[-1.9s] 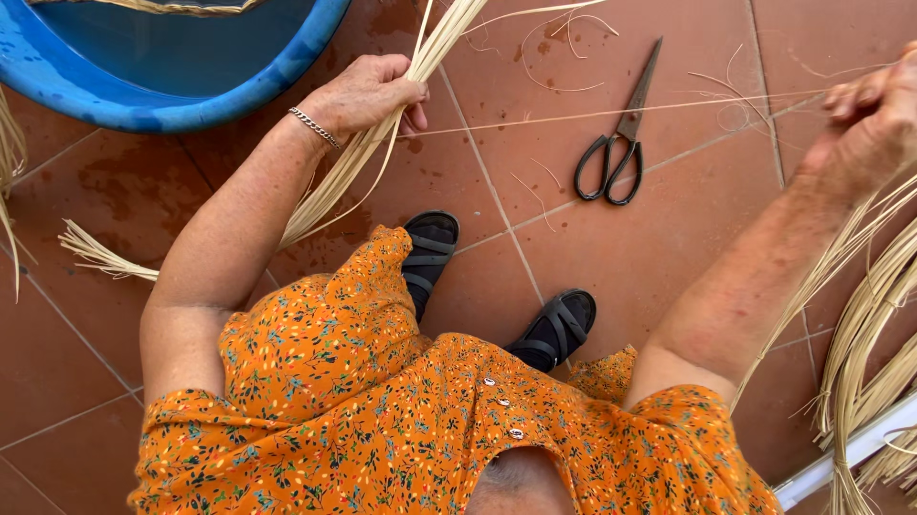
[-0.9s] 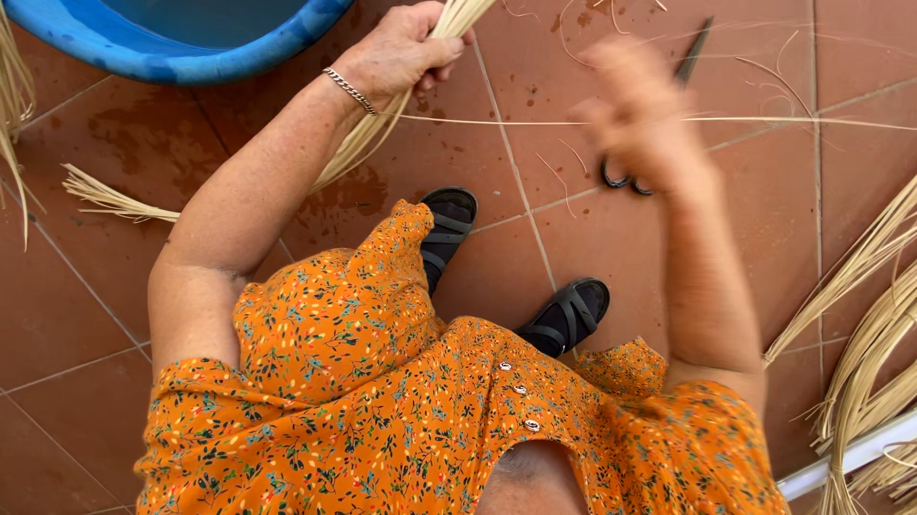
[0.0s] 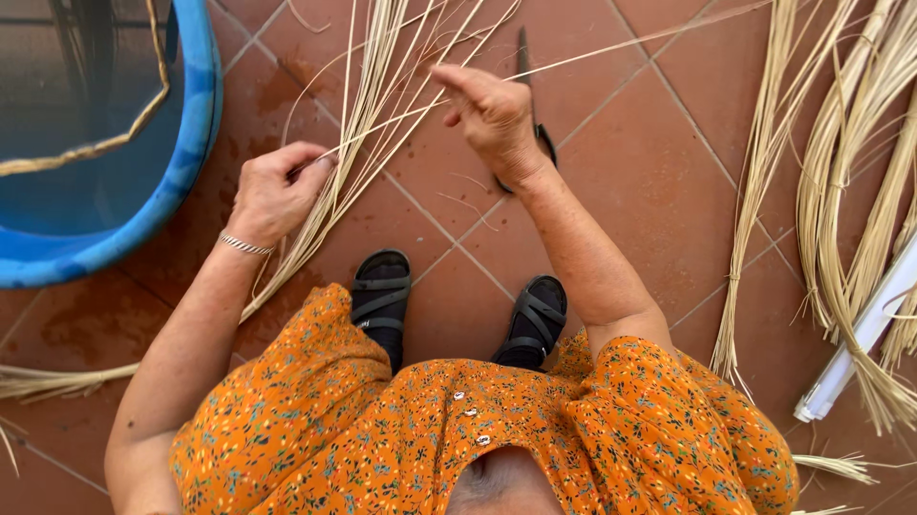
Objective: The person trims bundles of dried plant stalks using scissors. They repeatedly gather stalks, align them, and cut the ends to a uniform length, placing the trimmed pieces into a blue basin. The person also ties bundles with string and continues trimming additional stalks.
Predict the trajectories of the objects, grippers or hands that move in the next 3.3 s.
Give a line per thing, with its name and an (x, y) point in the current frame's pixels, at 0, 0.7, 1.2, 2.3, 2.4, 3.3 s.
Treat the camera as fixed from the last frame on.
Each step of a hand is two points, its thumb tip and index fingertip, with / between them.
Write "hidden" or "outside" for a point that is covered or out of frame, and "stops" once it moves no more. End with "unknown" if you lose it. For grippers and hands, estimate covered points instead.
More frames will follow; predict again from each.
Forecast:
black-handled metal scissors: (532, 122) (532, 122) (538, 121) (620, 38) (643, 41) (546, 106)
single thin pale stalk: (523, 74) (314, 49) (325, 42) (469, 99) (471, 97) (374, 140)
left hand: (326, 164)/(325, 157) (265, 135)/(272, 136) (289, 114)/(297, 115) (336, 217)/(342, 209) (290, 219)/(295, 210) (351, 146)/(342, 129)
right hand: (446, 88)/(433, 69) (815, 49)/(825, 47) (528, 161)/(548, 125) (564, 34)/(591, 13) (590, 33)/(619, 15) (474, 99)/(496, 61)

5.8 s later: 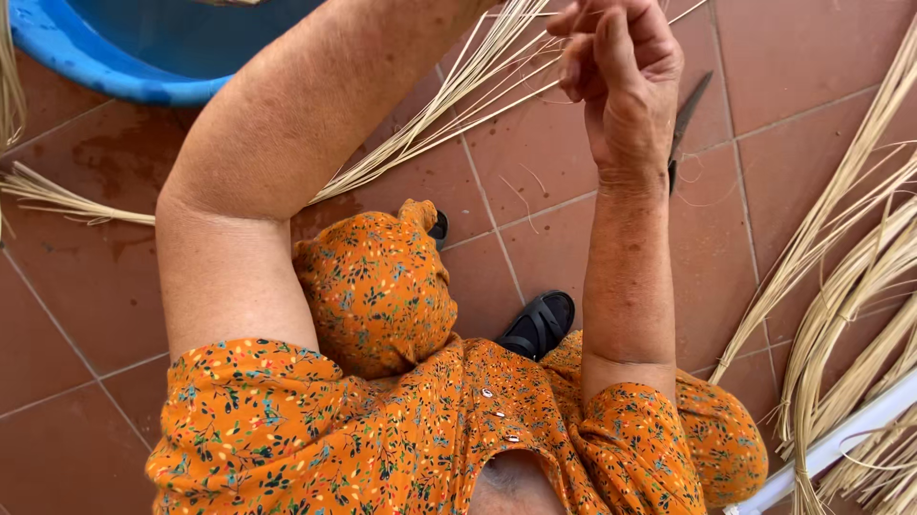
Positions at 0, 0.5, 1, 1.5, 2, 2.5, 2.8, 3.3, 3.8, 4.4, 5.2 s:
long tied bundle of pale stalks: (365, 169) (365, 169) (365, 169) (319, 163) (467, 27) (519, 18) (519, 41) (521, 51) (498, 79) (475, 81) (407, 55)
single thin pale stalk: hidden hidden (574, 94) (645, 48) (745, 24) (784, 14) (778, 31) outside outside (758, 1) hidden
right hand: (610, 22)/(586, 20) (564, 127)/(598, 73) (649, 41)/(626, 50) (735, 23)/(704, 20) (782, 9)/outside outside (732, 8)/(724, 4) outside outside (538, 27)/(541, 27) outside/(681, 6)

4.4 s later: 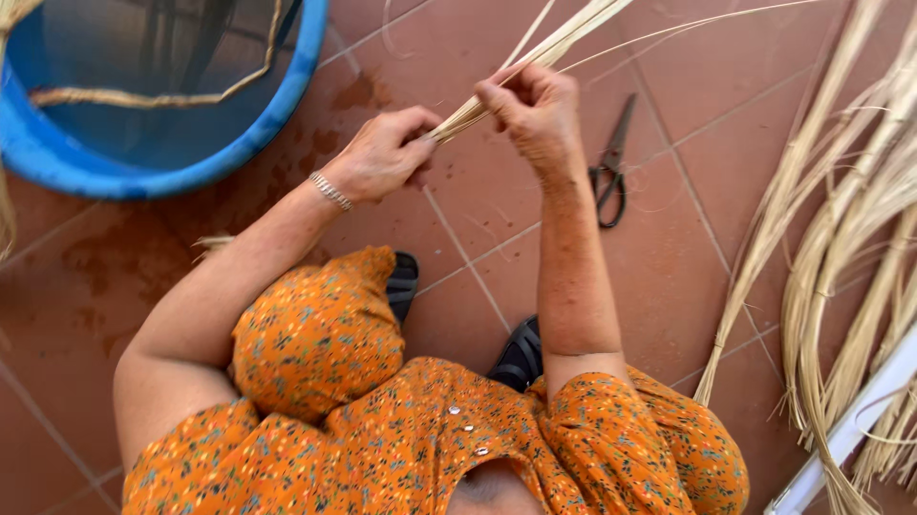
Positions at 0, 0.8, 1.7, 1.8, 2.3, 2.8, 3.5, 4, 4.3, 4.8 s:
long tied bundle of pale stalks: (444, 132) (379, 118) (343, 98) (350, 96) (368, 100) (363, 107) (367, 108) (352, 121) (363, 176) (341, 246)
left hand: (434, 140)/(444, 137) (371, 128)/(382, 117) (340, 103)/(348, 114) (352, 100)/(360, 109) (372, 108)/(382, 117) (371, 118)/(373, 115) (384, 123)/(384, 122) (373, 137)/(375, 130) (344, 188)/(349, 174) (291, 275)/(291, 266)
right hand: (491, 79)/(495, 79) (604, 38)/(614, 45) (647, 86)/(647, 85) (587, 71)/(586, 59) (477, 81)/(471, 86) (553, 135)/(591, 94) (463, 98)/(454, 101) (541, 91)/(574, 66) (551, 67)/(542, 55) (510, 101)/(502, 106)

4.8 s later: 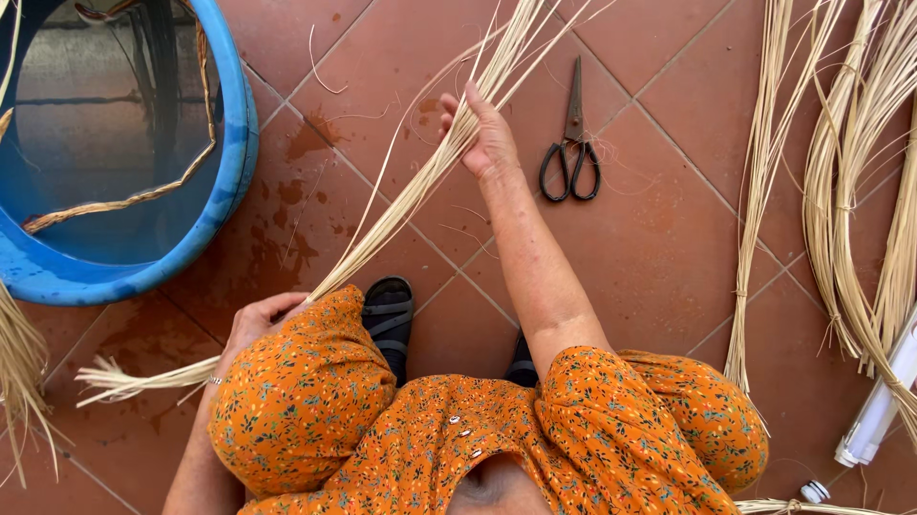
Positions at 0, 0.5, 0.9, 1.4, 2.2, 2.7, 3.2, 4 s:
long tied bundle of pale stalks: (344, 272) (362, 274) (372, 253) (374, 236) (375, 234) (346, 225) (351, 227) (359, 233)
left hand: (306, 310)/(306, 302) (309, 292)/(325, 281) (381, 190)/(396, 168) (402, 218)/(402, 206) (396, 224)/(390, 223) (372, 209)/(367, 216) (376, 212)/(371, 218) (384, 218)/(382, 228)
right hand: (467, 84)/(463, 91) (382, 185)/(375, 184) (365, 266)/(355, 262) (433, 250)/(444, 249) (505, 117)/(506, 124) (505, 140)/(505, 148) (521, 136)/(520, 134) (502, 142)/(495, 149)

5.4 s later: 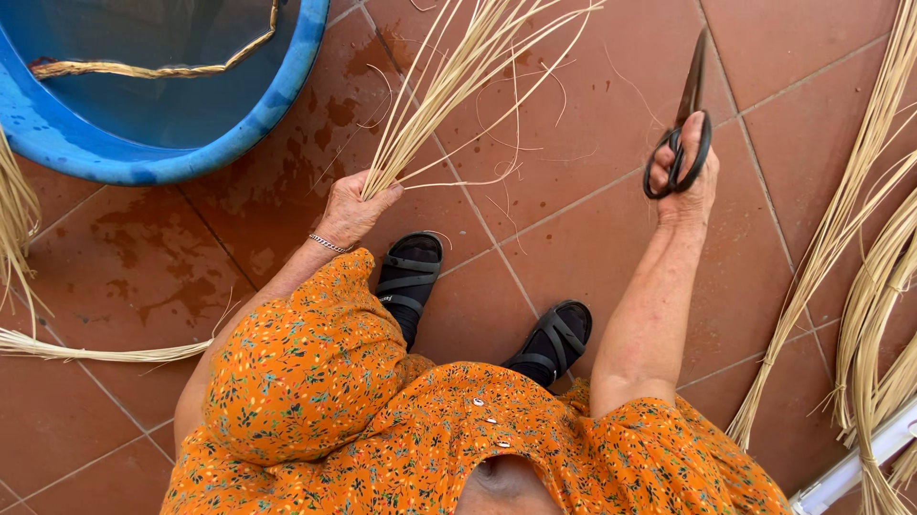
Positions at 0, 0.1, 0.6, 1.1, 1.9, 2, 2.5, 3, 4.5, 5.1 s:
black-handled metal scissors: (685, 124) (688, 88) (508, 104) (506, 104) (568, 112) (612, 95) (641, 102) (631, 127) stops
long tied bundle of pale stalks: (372, 189) (371, 187) (375, 187) (381, 188) (365, 156) (366, 144) (383, 39) (416, 66) (392, 183) (412, 186)
left hand: (397, 190)/(396, 187) (396, 187)/(394, 184) (399, 178)/(393, 172) (405, 179)/(398, 170) (384, 147)/(382, 147) (380, 136)/(379, 138) (414, 21)/(404, 33) (444, 49)/(438, 72) (400, 183)/(407, 193) (407, 195)/(411, 186)
right hand: (698, 113)/(677, 118) (715, 115)/(656, 98) (576, 122)/(476, 114) (569, 122)/(473, 115) (571, 135)/(533, 102) (598, 119)/(582, 87) (622, 129)/(653, 99) (643, 56)/(643, 49) (541, 154)/(541, 145) (463, 129)/(455, 128)

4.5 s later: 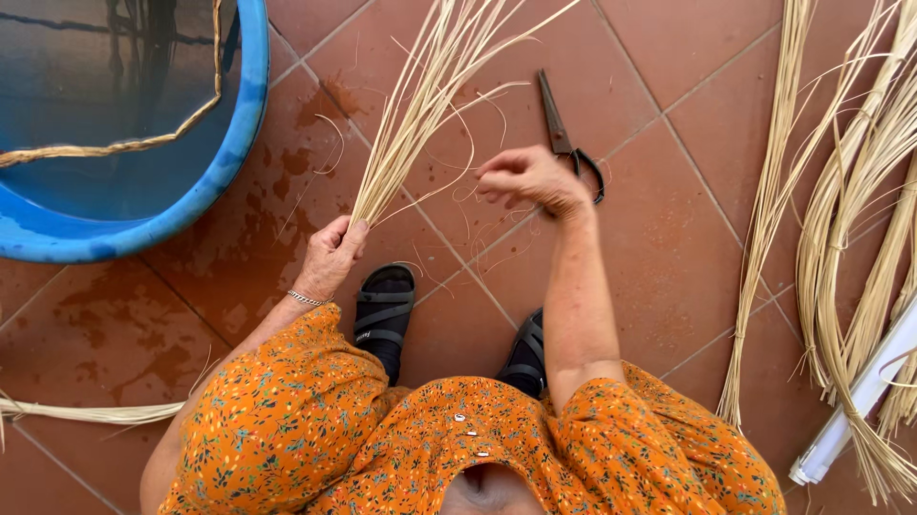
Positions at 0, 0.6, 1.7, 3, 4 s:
black-handled metal scissors: (563, 146) (563, 146) (563, 146) (558, 149) (510, 113)
long tied bundle of pale stalks: (355, 226) (374, 226) (373, 215) (345, 207) (331, 187)
left hand: (363, 225)/(371, 233) (371, 235)/(374, 227) (388, 215)/(388, 222) (367, 201)/(370, 209) (349, 176)/(353, 192)
right hand: (483, 180)/(484, 171) (410, 169)/(404, 168) (481, 119)/(486, 105) (561, 170)/(578, 157) (489, 162)/(524, 98)

